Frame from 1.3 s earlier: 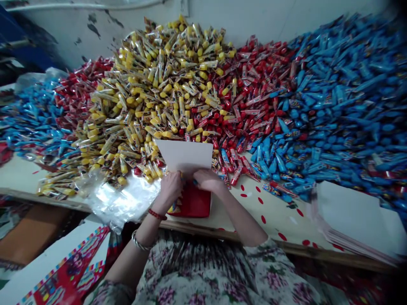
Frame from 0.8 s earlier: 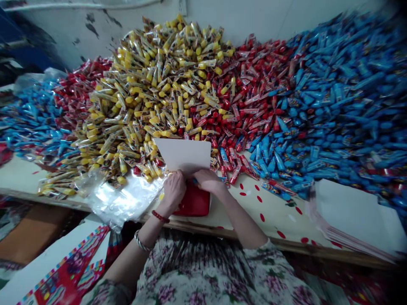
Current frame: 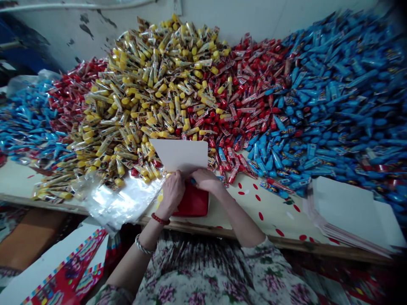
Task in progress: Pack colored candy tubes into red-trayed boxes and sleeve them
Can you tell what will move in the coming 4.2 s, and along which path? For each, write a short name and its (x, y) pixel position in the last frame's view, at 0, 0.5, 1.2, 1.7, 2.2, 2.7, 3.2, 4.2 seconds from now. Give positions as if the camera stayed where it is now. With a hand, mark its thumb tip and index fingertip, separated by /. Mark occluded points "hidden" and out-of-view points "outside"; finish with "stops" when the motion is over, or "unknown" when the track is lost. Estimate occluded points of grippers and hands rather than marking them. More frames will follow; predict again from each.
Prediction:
blue candy tube: hidden hidden (199, 184) (201, 186) (199, 186) (197, 186) (187, 187) (192, 183)
left hand: (181, 180)/(180, 177) (183, 183)/(182, 183) (189, 181)/(186, 183) (185, 200)/(185, 195) (176, 192)/(184, 187) (176, 198)/(182, 190) (179, 191)/(184, 190) (224, 173)/(225, 172)
right hand: (196, 183)/(191, 180) (195, 183)/(190, 180) (197, 185)/(195, 181) (201, 187)/(196, 186) (202, 190)/(189, 188) (198, 190)/(193, 185) (194, 188)/(186, 188) (264, 198)/(262, 191)

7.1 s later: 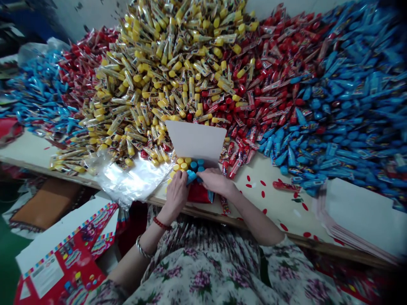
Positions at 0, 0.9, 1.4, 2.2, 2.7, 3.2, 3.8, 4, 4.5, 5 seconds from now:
blue candy tube: (211, 196) (201, 189) (199, 183) stops
left hand: (188, 182)/(187, 179) (187, 188)/(187, 174) (181, 190)/(188, 185) (183, 189)/(192, 190) (184, 190)/(192, 190) (182, 189)/(188, 188) (188, 190)/(191, 183) (186, 180)/(184, 164) (181, 172)/(180, 158) (249, 191)/(257, 187)
right hand: (203, 181)/(198, 178) (203, 190)/(202, 189) (198, 189)/(198, 178) (218, 193)/(213, 190) (219, 194)/(214, 189) (229, 197)/(226, 183) (221, 185)/(222, 173) (197, 190)/(208, 171) (228, 188)/(223, 180) (246, 182)/(242, 175)

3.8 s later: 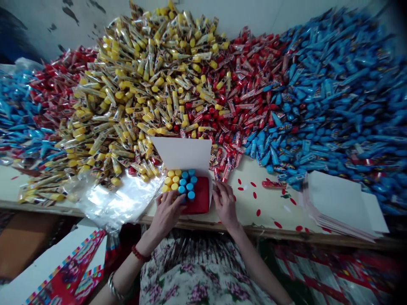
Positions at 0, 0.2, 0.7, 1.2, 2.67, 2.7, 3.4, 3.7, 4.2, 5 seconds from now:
blue candy tube: hidden hidden hidden hidden (171, 211) (173, 211) (180, 211) (182, 211) (182, 211) (180, 208)
blue candy tube: hidden hidden hidden hidden (206, 206) (203, 205) (197, 202) (194, 201) (192, 206) (190, 205)
left hand: (181, 203)/(184, 195) (177, 193)/(174, 176) (172, 186)/(170, 171) (240, 195)/(247, 190) (173, 213)/(171, 205) (174, 212)/(172, 206) (175, 213)/(184, 208) (179, 212)/(183, 209) (176, 215)/(182, 209) (179, 210)/(184, 204)
right hand: (213, 193)/(213, 181) (190, 202)/(198, 181) (220, 194)/(215, 187) (237, 186)/(232, 179) (208, 206)/(205, 202) (207, 206)/(202, 202) (195, 208)/(186, 207) (194, 205)/(189, 199) (192, 210)/(188, 206) (195, 205)/(187, 204)

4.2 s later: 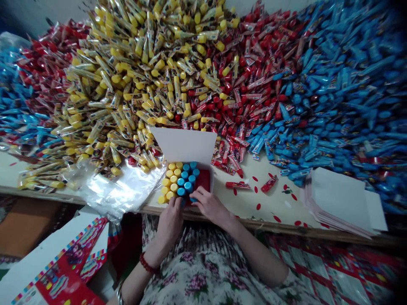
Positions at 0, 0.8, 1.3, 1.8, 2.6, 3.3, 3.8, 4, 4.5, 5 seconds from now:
red candy tube: (237, 186) (237, 186) (237, 186) (242, 187) hidden hidden hidden hidden hidden (194, 171)
red candy tube: (269, 184) (269, 184) (269, 184) (265, 187) (254, 180) (227, 174) (208, 171) (203, 168) (207, 171) (207, 172)
red candy tube: hidden hidden hidden hidden (257, 186) (237, 176) (216, 172) (210, 171) (217, 171) (235, 182)
left hand: (177, 207)/(183, 201) (180, 203)/(186, 197) (185, 207)/(186, 197) (236, 189)/(240, 187) (225, 169)/(225, 166) (235, 184)/(240, 182) unknown
right hand: (193, 203)/(189, 199) (196, 198)/(189, 197) (203, 199)/(199, 190) (271, 190)/(259, 183) (252, 184)/(255, 183) (226, 175)/(223, 169) (205, 171)/(207, 166) (206, 172)/(208, 168) (209, 172)/(211, 167) (234, 178)/(233, 175)

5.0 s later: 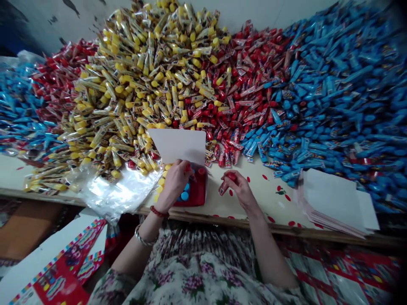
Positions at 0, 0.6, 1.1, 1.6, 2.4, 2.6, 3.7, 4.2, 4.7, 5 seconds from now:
white-lidded box with red tray: (182, 176) (182, 176) (180, 176) (178, 174) (179, 174) (179, 173) (179, 173) (179, 173) (175, 172) (175, 170)
red candy tube: (227, 182) (230, 192) (212, 195) (207, 197) (200, 174) (198, 168) stops
left hand: (191, 170)/(192, 167) (193, 167)/(195, 167) (192, 168)/(195, 166) (191, 172)/(195, 170) (191, 174)/(194, 170) (190, 173)/(195, 171) (187, 177)/(195, 178) (189, 176)/(192, 180) (188, 174)/(192, 177) (200, 173)/(206, 172)
right hand: (226, 178)/(225, 176) (225, 189)/(225, 184) (208, 191)/(204, 181) (208, 186)/(203, 176) (206, 176)/(201, 172) (206, 173)/(200, 172) (202, 175)/(198, 168) (207, 176)/(203, 171) (222, 163)/(222, 158) (221, 154)/(222, 147)

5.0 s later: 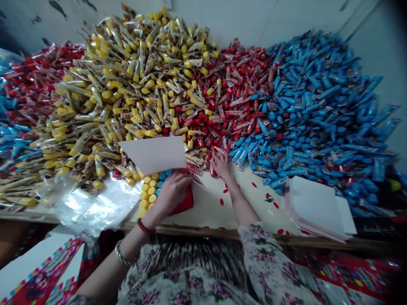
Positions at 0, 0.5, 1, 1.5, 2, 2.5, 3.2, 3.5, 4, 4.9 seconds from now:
red candy tube: hidden (209, 187) (220, 193) (219, 200) (174, 185) hidden hidden hidden hidden (178, 186)
red candy tube: hidden (234, 192) (239, 192) (237, 192) (202, 185) (195, 186) (202, 185) (205, 185) (210, 185) (188, 186)
left hand: (189, 184)/(196, 182) (205, 201)/(215, 190) (214, 188)/(214, 181) (217, 202)/(222, 196) (177, 186)/(176, 181) (174, 189)/(180, 189) (175, 188)/(178, 187) (176, 185)/(179, 186) (181, 189)/(183, 185) (179, 196)/(184, 195)
right hand: (211, 162)/(213, 155) (242, 181)/(239, 178) (237, 178)/(233, 174) (233, 188)/(231, 179) (196, 190)/(196, 183) (198, 188)/(190, 192) (190, 189)/(186, 191) (191, 190)/(183, 190) (208, 180)/(206, 174) (200, 197)/(189, 198)

